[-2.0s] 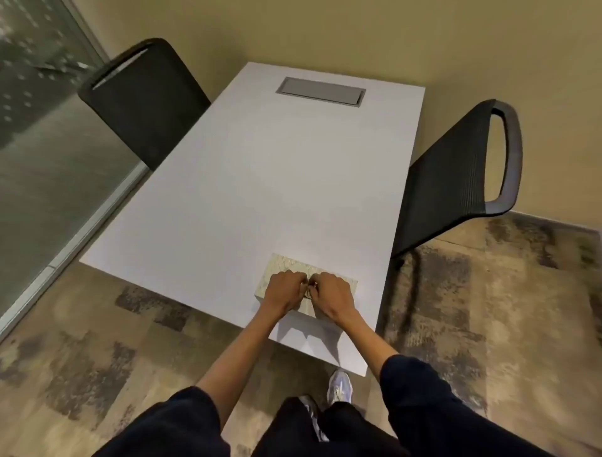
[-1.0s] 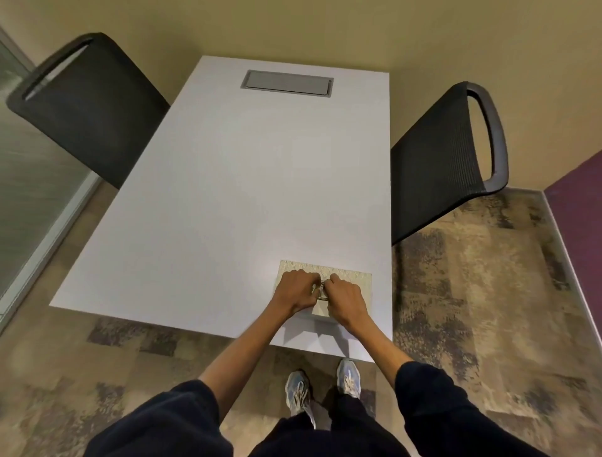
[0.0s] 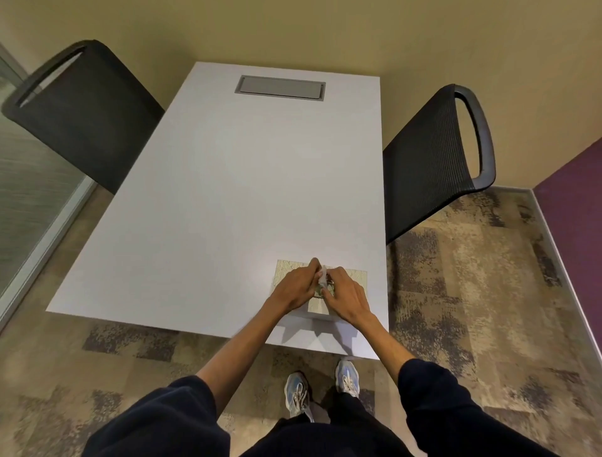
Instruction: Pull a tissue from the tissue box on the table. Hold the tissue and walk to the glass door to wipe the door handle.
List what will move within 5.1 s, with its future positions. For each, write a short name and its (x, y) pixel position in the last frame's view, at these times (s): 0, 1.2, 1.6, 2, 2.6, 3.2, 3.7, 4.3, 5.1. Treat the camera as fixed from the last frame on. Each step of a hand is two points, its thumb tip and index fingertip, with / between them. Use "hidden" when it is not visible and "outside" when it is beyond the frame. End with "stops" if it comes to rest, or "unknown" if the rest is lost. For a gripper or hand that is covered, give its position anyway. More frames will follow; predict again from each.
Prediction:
white tissue: (323, 277) (267, 244) (237, 273) (202, 370) outside hidden hidden hidden hidden
left hand: (319, 273)/(313, 275) (250, 243)/(249, 249) (219, 281)/(219, 284) (188, 396)/(177, 384) outside unknown
right hand: (324, 285)/(326, 277) (284, 240)/(282, 238) (250, 261)/(248, 260) (212, 346)/(209, 345) outside unknown

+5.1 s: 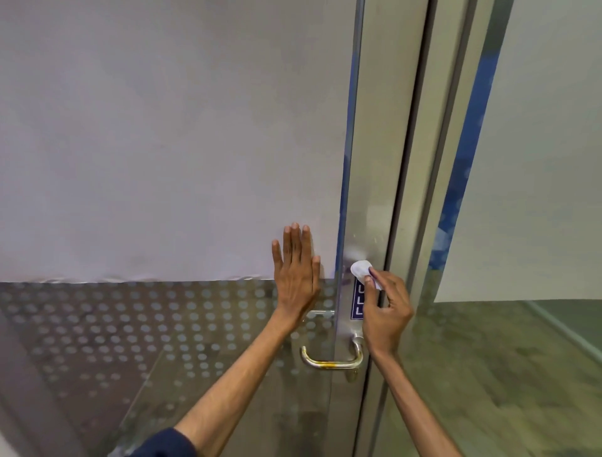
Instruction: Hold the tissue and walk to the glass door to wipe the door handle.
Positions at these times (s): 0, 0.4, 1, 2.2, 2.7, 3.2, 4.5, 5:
white tissue: (362, 271) (352, 263) (349, 265) (345, 303) (345, 267) (339, 313) (346, 266) (340, 315)
right hand: (369, 279)/(373, 268) (356, 272)/(357, 259) (357, 275)/(353, 260) (354, 314)/(347, 301) (356, 274)/(350, 260) (344, 323)/(339, 311) (354, 272)/(349, 260) (346, 326)/(339, 313)

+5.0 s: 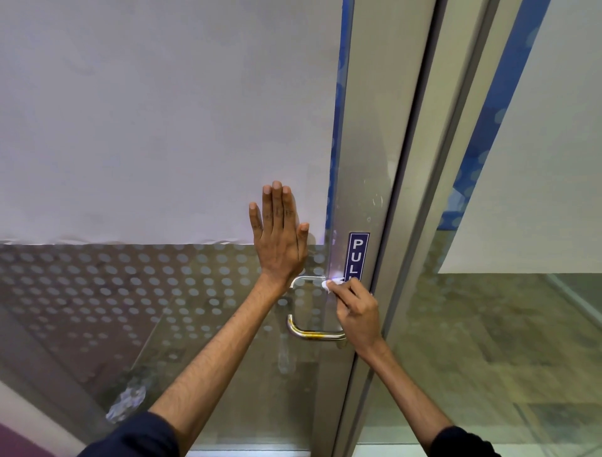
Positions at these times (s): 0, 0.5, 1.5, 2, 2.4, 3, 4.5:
white tissue: (331, 284) (334, 248) (346, 319) (344, 330) (317, 332) (295, 326) (343, 331)
right hand: (336, 295)/(329, 282) (342, 256)/(338, 244) (346, 317)/(342, 310) (339, 325)/(340, 320) (313, 332)/(311, 327) (293, 333)/(295, 324) (347, 331)/(341, 320)

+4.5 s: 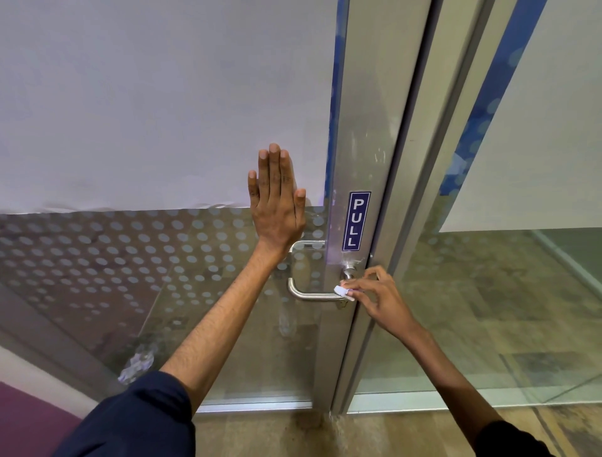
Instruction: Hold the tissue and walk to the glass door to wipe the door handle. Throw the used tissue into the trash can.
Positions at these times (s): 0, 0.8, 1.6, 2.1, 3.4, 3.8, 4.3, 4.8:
white tissue: (343, 292) (301, 279) (338, 290) (338, 290) (240, 367) (136, 418) outside outside
left hand: (291, 181)/(270, 146) (291, 182)/(270, 148) (291, 182)/(268, 147) (293, 183)/(272, 148) (228, 355)/(231, 371) (115, 412)/(127, 412) outside outside
right hand: (347, 292)/(341, 282) (288, 273)/(299, 278) (340, 297)/(338, 289) (339, 289)/(336, 285) (253, 359)/(243, 346) (154, 405)/(139, 396) outside outside

